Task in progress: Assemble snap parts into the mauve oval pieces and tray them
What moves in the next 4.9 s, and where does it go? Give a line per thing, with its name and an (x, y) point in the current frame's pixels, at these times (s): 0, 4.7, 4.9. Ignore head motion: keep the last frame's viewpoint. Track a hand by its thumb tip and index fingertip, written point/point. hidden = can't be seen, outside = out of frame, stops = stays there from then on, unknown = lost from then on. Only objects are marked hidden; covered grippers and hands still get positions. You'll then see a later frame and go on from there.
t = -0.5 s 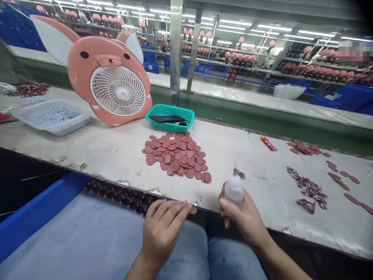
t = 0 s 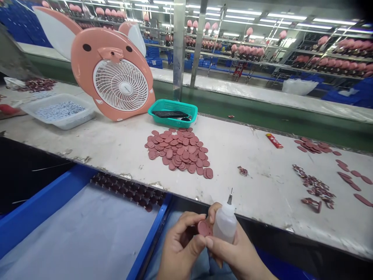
clear glue bottle with needle tip: (225, 222) (230, 180) (230, 180)
mauve oval piece: (205, 229) (206, 239) (211, 249)
small maroon and white snap part: (242, 171) (235, 220) (224, 241)
left hand: (202, 240)/(204, 221) (205, 230)/(204, 224) (213, 241)/(214, 235)
right hand: (204, 236)/(213, 223) (237, 225)/(231, 219) (222, 248)/(221, 245)

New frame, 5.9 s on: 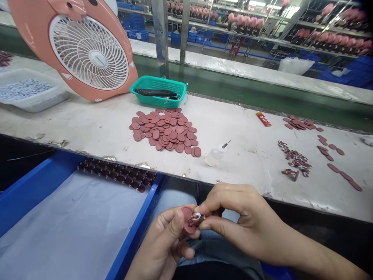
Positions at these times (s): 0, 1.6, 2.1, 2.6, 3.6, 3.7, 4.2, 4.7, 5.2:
mauve oval piece: (188, 220) (182, 227) (185, 232) (181, 223) (178, 228) (179, 227) (165, 195) (133, 194) (142, 194)
small maroon and white snap part: (197, 219) (190, 232) (196, 254) (190, 243) (185, 233) (185, 231) (165, 203) (126, 203) (137, 198)
left hand: (190, 210)/(194, 216) (185, 214)/(197, 225) (189, 229)/(198, 226) unknown
right hand: (199, 222)/(196, 221) (197, 237)/(180, 230) (201, 245)/(185, 236) (198, 238)/(181, 231) (189, 234)/(177, 233) (188, 234)/(177, 233) (173, 204)/(165, 200) (136, 204)/(130, 200) (160, 206)/(152, 206)

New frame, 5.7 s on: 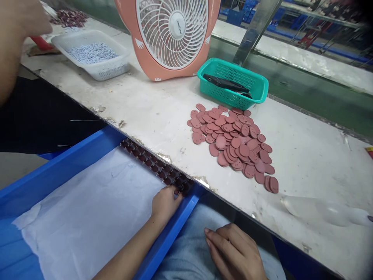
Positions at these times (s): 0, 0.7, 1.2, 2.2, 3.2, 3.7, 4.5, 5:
small maroon and white snap part: (176, 193) (167, 190) (176, 194) (168, 188) hidden hidden hidden hidden
small maroon and white snap part: hidden hidden hidden hidden hidden hidden (300, 150) (333, 149)
left hand: (182, 195)/(178, 192) (169, 192)/(168, 192) (179, 197)/(176, 195) (172, 192)/(169, 189) unknown
right hand: (212, 237)/(206, 234) (216, 237)/(210, 235) (218, 243)/(211, 241) (219, 243)/(214, 240) outside (338, 111)/(343, 109) (311, 147)/(305, 146) (317, 218)/(308, 194)

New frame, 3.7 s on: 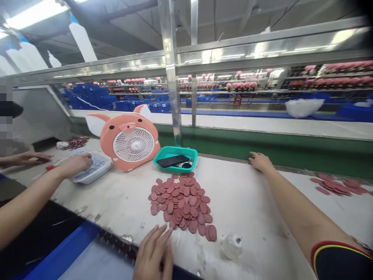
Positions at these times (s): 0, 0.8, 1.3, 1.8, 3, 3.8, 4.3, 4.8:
clear glue bottle with needle tip: (231, 247) (231, 247) (231, 247) (241, 251) outside outside outside outside
left hand: (169, 239)/(176, 222) (170, 268)/(172, 244) (184, 248)/(182, 226) (191, 232)/(194, 223) outside outside outside outside
right hand: (249, 157)/(251, 155) (234, 191)/(235, 191) (237, 258)/(238, 235) (233, 259)/(232, 243) outside/(221, 264) unknown

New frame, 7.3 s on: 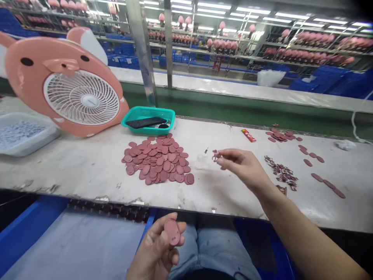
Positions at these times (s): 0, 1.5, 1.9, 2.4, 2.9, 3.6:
small maroon and white snap part: (216, 156) (175, 226) (175, 226) (172, 232) (169, 232) (170, 237)
right hand: (213, 159)/(212, 156) (185, 237)/(179, 234) (187, 236)/(179, 234) (186, 239)/(176, 238) (182, 236)/(173, 237) (183, 254)/(168, 233)

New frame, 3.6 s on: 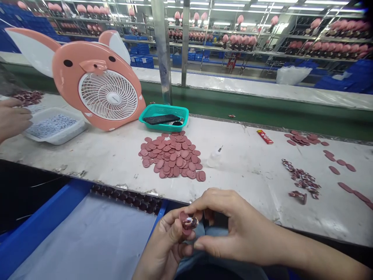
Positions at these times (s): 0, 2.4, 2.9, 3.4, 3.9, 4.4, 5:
clear glue bottle with needle tip: (214, 159) (214, 159) (214, 159) (214, 159) (214, 159) (214, 159) (225, 171)
small maroon and white snap part: (191, 222) (83, 200) (87, 198) hidden hidden hidden hidden
small maroon and white snap part: hidden hidden hidden hidden hidden (218, 149) (229, 157)
left hand: (184, 218)/(189, 213) (88, 199)/(83, 199) (88, 197)/(82, 199) (133, 196)/(127, 185) (162, 182)/(169, 173) (187, 176)/(185, 161) (205, 176)/(209, 172)

